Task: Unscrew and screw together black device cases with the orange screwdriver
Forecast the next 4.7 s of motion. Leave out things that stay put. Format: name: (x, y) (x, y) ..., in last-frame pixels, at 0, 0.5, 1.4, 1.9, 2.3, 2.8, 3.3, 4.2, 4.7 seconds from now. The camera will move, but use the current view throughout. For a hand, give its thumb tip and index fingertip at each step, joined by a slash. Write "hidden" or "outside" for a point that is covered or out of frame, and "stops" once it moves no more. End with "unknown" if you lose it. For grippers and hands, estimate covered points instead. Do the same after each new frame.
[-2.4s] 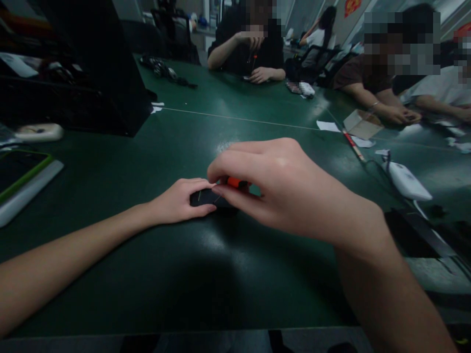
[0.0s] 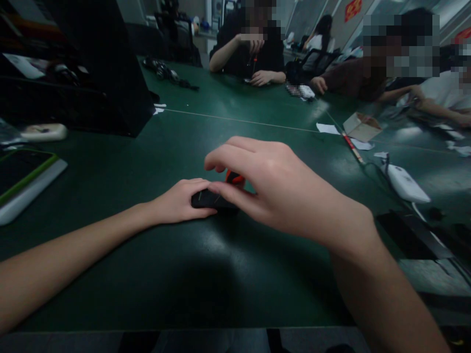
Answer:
orange and black screwdriver: (234, 178) (225, 181) (228, 188) (252, 194) (235, 203) (238, 204) (258, 209) (269, 197) (261, 202)
flat black case cover: (211, 198) (212, 198) (211, 198) (213, 198) (213, 199) (212, 200) (212, 207) stops
black case base with green circuit board: (222, 209) (222, 209) (220, 210) (222, 210) (218, 210) (220, 211) (220, 219) stops
right hand: (227, 181)/(205, 173) (227, 184)/(196, 171) (227, 190)/(198, 170) (232, 193)/(237, 208) (237, 206)/(240, 214) (243, 203)/(245, 209) (264, 209)/(266, 215) (258, 204)/(267, 206) (247, 208)/(264, 205)

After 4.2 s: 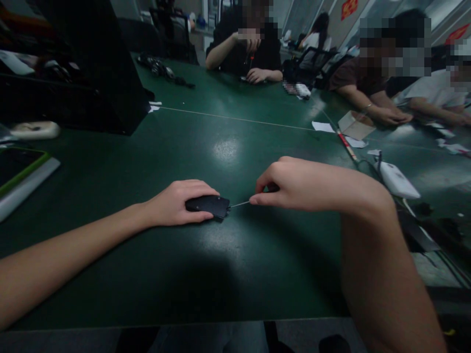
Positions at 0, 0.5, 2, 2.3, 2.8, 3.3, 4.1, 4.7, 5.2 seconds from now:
orange and black screwdriver: (263, 194) (260, 198) (238, 200) (228, 204) (228, 200) (227, 201) (238, 200) (232, 200) (233, 199)
flat black case cover: (208, 205) (208, 206) (209, 201) (208, 200) (213, 207) (216, 211) (217, 213) (215, 210) (215, 209)
black case base with green circuit board: (216, 218) (221, 216) (212, 219) (208, 221) (211, 229) (217, 226) (218, 228) (210, 225) (210, 225)
left hand: (211, 215)/(219, 198) (211, 214)/(218, 198) (212, 210)/(217, 194) (212, 209)/(216, 192) (216, 216)/(224, 197) (221, 221)/(231, 199) (221, 223)/(230, 202) (215, 214)/(229, 198) (213, 215)/(227, 196)
right hand: (252, 200)/(262, 203) (242, 205)/(260, 202) (235, 204)/(239, 194) (230, 204)/(227, 196) (234, 199)/(226, 189) (238, 200)/(226, 191) (235, 203)/(244, 201) (233, 205)/(238, 207) (232, 205)/(236, 206)

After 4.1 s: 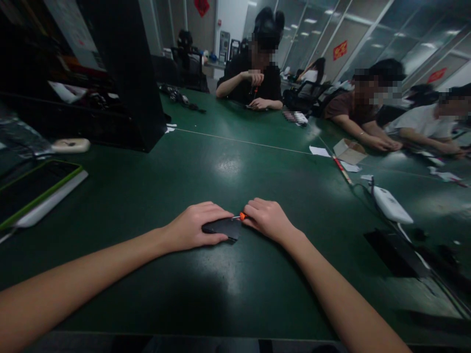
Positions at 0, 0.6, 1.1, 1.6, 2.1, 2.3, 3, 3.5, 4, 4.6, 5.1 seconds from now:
orange and black screwdriver: (243, 216) (238, 216) (238, 216) (239, 216) (245, 204) (239, 201) stops
flat black case cover: (222, 227) (221, 223) (221, 223) (220, 223) (209, 195) (201, 185) (204, 181) (216, 188) (219, 203) (248, 194) (363, 199)
black case base with green circuit board: (227, 239) (222, 236) (222, 236) (222, 236) (222, 236) (222, 236) (259, 190) (356, 199) (356, 207) stops
left hand: (226, 237)/(235, 218) (221, 228)/(234, 213) (219, 229)/(232, 212) (219, 228)/(231, 211) (212, 194)/(217, 209) (202, 178)/(214, 192) (199, 177)/(214, 183) (209, 191)/(218, 190) (220, 212)/(225, 195) (216, 204)/(221, 191) (217, 207)/(223, 209)
right hand: (238, 219)/(246, 217) (236, 220)/(241, 222) (236, 221)/(239, 221) (236, 219)/(239, 220) (239, 211)/(245, 206) (240, 208)/(241, 203) (261, 204)/(259, 183) (349, 192)/(360, 196) (231, 220)/(223, 202) (260, 200)/(252, 190) (368, 201)/(375, 198)

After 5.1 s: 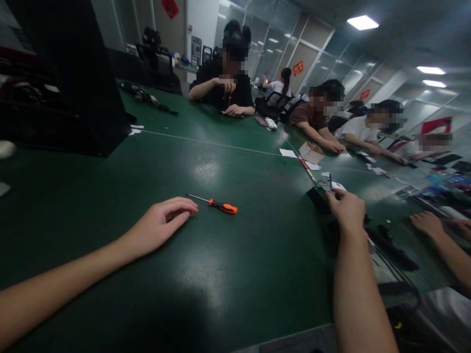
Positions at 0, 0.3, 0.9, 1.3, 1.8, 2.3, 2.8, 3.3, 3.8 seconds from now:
closed black device case: (349, 237) (349, 237) (349, 237) (349, 237) (349, 237) (349, 237) (349, 237) (349, 237) (340, 243)
left hand: (192, 213)/(199, 214) (192, 213)/(197, 218) (191, 211)/(197, 222) (194, 215)/(198, 226) stops
right hand: (327, 194)/(332, 192) (323, 197)/(326, 194) (320, 196)/(323, 192) (319, 194)/(326, 192) (324, 193)/(328, 196) (324, 194)/(326, 193) (318, 197)/(323, 189) (325, 198)/(327, 192) (339, 244)/(350, 246)

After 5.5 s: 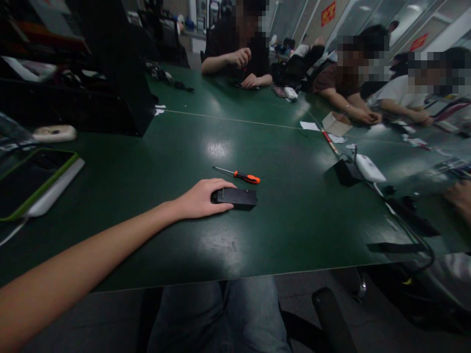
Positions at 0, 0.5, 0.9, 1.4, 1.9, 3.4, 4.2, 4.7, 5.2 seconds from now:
orange and black screwdriver: (239, 176) (239, 176) (239, 176) (239, 176) (241, 174) (285, 173) (277, 171) (275, 167) (282, 173)

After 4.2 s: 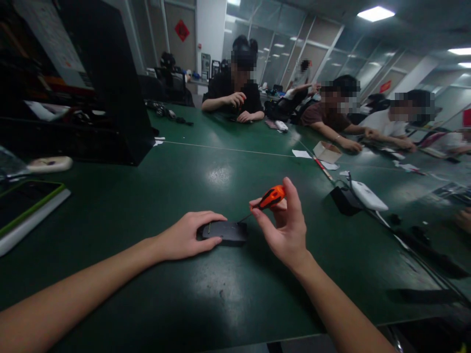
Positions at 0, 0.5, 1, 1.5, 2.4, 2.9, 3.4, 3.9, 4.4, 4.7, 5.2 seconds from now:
orange and black screwdriver: (263, 203) (262, 199) (269, 206) (244, 197) (252, 200) (252, 197) (238, 215) (234, 214) (236, 215) (238, 209) (236, 211)
right hand: (254, 214)/(283, 179) (251, 210)/(275, 171) (259, 216)/(271, 185) (232, 203)/(232, 202) (244, 204)/(272, 170) (239, 205)/(264, 167) (230, 221)/(258, 189) (228, 224)/(251, 186) (228, 228)/(253, 186) (230, 218)/(252, 177) (227, 226)/(251, 178)

